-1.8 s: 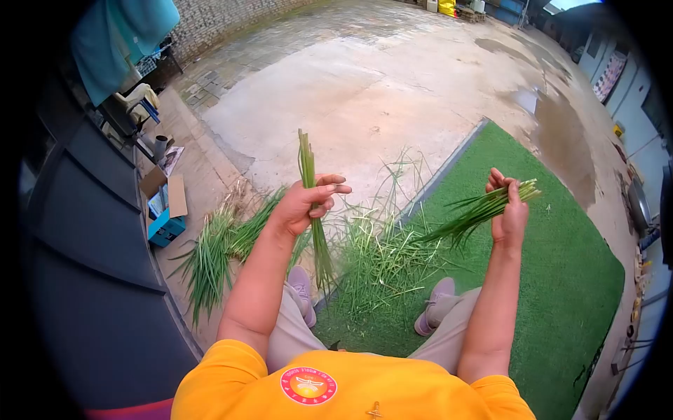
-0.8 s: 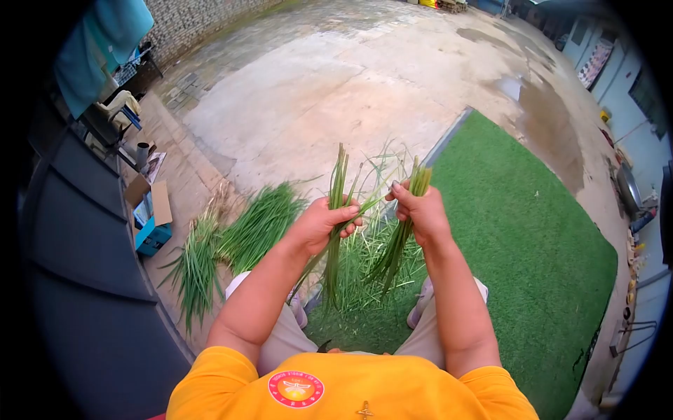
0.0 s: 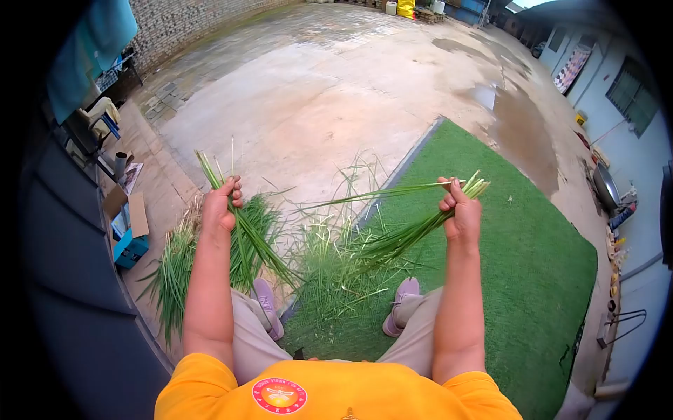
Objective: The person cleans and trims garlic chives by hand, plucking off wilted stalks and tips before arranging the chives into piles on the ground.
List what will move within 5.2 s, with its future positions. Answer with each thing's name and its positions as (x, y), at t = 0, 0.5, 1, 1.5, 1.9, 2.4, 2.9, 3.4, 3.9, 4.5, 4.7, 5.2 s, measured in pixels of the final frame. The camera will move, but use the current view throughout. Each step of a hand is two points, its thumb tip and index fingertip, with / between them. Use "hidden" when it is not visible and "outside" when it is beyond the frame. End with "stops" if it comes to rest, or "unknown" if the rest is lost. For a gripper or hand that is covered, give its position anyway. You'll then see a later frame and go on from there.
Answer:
thin bunch of garlic chives: (238, 214) (335, 230) (303, 224) (268, 209) (312, 229) (341, 229) (332, 240) (312, 235) (302, 222) (217, 208) (216, 208) (318, 227)
thick bunch of garlic chives: (429, 224) (380, 239) (426, 219) (428, 213) (411, 216) (396, 213) (411, 209) (366, 232) (382, 230) (445, 228) (439, 236) (361, 236)
left hand: (233, 177)/(236, 177) (359, 235)/(362, 228) (319, 232)/(324, 231) (288, 203)/(292, 195) (337, 230)/(340, 226) (360, 236)/(360, 236) (351, 253)/(350, 254) (335, 238)/(339, 233) (323, 216)/(327, 222) (230, 186)/(233, 190) (225, 182)/(230, 184) (340, 225)/(343, 233)
right hand: (457, 180)/(454, 181) (383, 195)/(383, 195) (467, 179)/(464, 179) (479, 181)/(474, 179) (456, 180)/(451, 178) (427, 177)/(423, 176) (457, 174)/(452, 172) (362, 188)/(361, 191) (394, 180)/(392, 181) (491, 189)/(490, 190) (470, 186)/(467, 187) (345, 207)/(345, 207)

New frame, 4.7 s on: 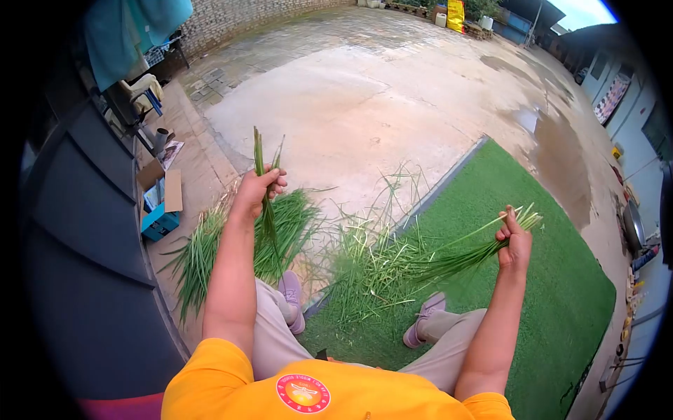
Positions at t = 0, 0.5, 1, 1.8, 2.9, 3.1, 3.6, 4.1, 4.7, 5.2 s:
thin bunch of garlic chives: (264, 194) (368, 228) (362, 234) (357, 228) (315, 198) (329, 197) (366, 227) (352, 227) (322, 210) (286, 194)
thick bunch of garlic chives: (478, 253) (409, 242) (428, 234) (413, 243) (467, 236) (446, 239) (412, 244) (418, 246) (413, 251) (452, 239)
left hand: (277, 171)/(282, 173) (390, 229)/(391, 237) (382, 237)/(382, 242) (381, 228)/(383, 236) (335, 195)/(343, 188) (351, 196)/(356, 189) (381, 245)/(380, 239) (375, 240)/(374, 240) (347, 217)/(344, 219) (306, 184)/(309, 177)
right hand: (514, 208)/(510, 208) (398, 212)/(397, 212) (445, 198)/(444, 200) (430, 195)/(425, 198) (513, 197)/(507, 195) (475, 195)/(468, 196) (415, 204)/(410, 206) (418, 206)/(412, 206) (395, 234)/(390, 229) (446, 204)/(441, 207)

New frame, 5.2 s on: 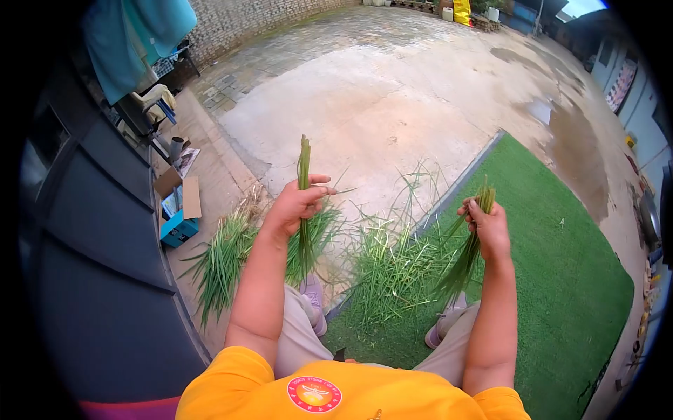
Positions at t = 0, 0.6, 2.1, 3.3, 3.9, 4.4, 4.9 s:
thin bunch of garlic chives: (305, 199) (398, 241) (386, 224) (384, 220) (377, 225) (348, 203) (355, 206)
thick bunch of garlic chives: (473, 239) (433, 245) (433, 250) (413, 260) (423, 259) (414, 261) (413, 260)
left hand: (325, 189)/(328, 181) (418, 246)/(420, 247) (410, 236)/(406, 238) (406, 223)/(407, 222) (403, 221)/(400, 222) (367, 187)/(366, 191) (376, 190)/(372, 194)
right hand: (466, 204)/(461, 207) (420, 214)/(421, 215) (424, 221)/(424, 222) (401, 236)/(403, 226) (407, 239)/(411, 226) (397, 235)/(398, 235) (393, 237)/(398, 237)

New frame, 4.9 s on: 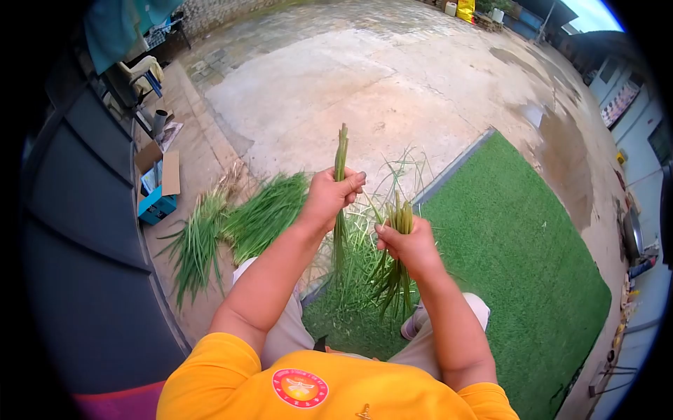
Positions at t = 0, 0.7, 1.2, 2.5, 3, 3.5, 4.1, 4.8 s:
thin bunch of garlic chives: (340, 191) (367, 215) (352, 217) (371, 237) (342, 209) (364, 230) (303, 173) (371, 219)
thick bunch of garlic chives: (397, 252) (417, 239) (453, 229) (410, 241) (416, 241) (412, 243) (472, 233) (438, 228)
left hand: (364, 176)/(359, 180) (393, 207)/(390, 216) (372, 226)/(374, 230) (395, 234)/(401, 234) (366, 201)/(371, 211) (388, 226)/(391, 237) (297, 175)/(312, 160) (394, 218)/(399, 225)
right hand: (378, 227)/(383, 227) (404, 209)/(403, 202) (495, 188)/(489, 187) (397, 208)/(398, 209) (401, 210)/(404, 208) (396, 214)/(394, 209) (508, 192)/(503, 193) (474, 186)/(468, 187)

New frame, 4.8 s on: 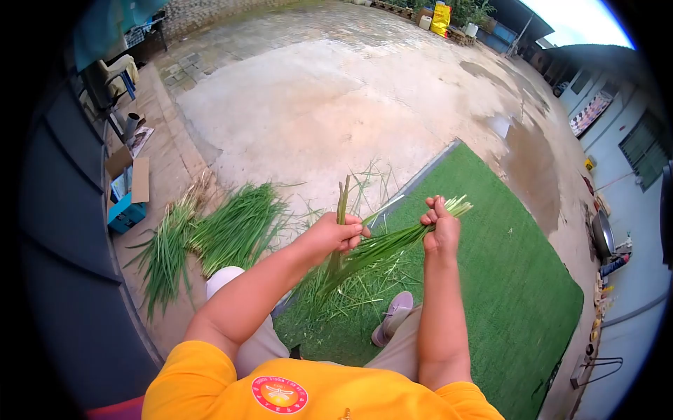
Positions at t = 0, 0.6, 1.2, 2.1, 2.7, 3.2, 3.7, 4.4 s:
thin bunch of garlic chives: (340, 229) (325, 232) (315, 212) (331, 213) (330, 212) (331, 216) (302, 196) (325, 211)
thick bunch of garlic chives: (405, 236) (417, 235) (442, 229) (386, 246) (387, 250) (372, 261) (378, 263) (372, 250)
left hand: (362, 228)/(367, 234) (343, 238)/(350, 244) (336, 208)/(346, 202) (341, 200)/(351, 204) (343, 210)/(354, 214) (356, 216)/(354, 216) (321, 179)/(323, 185) (351, 203)/(356, 209)
right hand: (439, 196)/(434, 197) (456, 199)/(449, 198) (482, 204)/(472, 202) (378, 211)/(381, 206) (370, 221)/(375, 219) (354, 233)/(357, 231) (360, 240)/(359, 239) (367, 220)/(368, 218)

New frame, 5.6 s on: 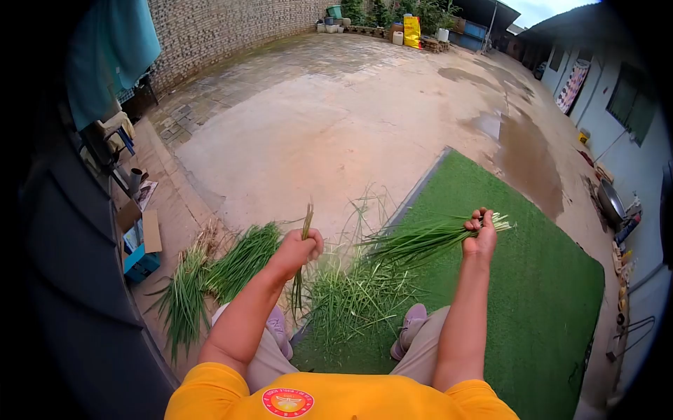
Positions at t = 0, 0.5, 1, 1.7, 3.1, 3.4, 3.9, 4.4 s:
thin bunch of garlic chives: (303, 247) (278, 233) (332, 249) (332, 249) (343, 259) (340, 259) (283, 227) (349, 257)
thick bunch of garlic chives: (442, 236) (425, 242) (384, 253) (391, 258) (368, 270) (374, 266) (399, 258) (393, 263)
left hand: (315, 245)/(320, 251) (295, 215)/(298, 210) (349, 256)/(349, 251) (344, 255)/(349, 251) (355, 264)/(362, 253) (346, 250)/(354, 253) (289, 207)/(293, 207) (366, 266)/(367, 265)
right hand: (490, 211)/(481, 210) (474, 207)/(464, 207) (415, 208)/(405, 213) (390, 217)/(384, 226) (356, 236)/(359, 238) (367, 232)/(372, 230) (400, 220)/(401, 219) (391, 228)/(393, 226)

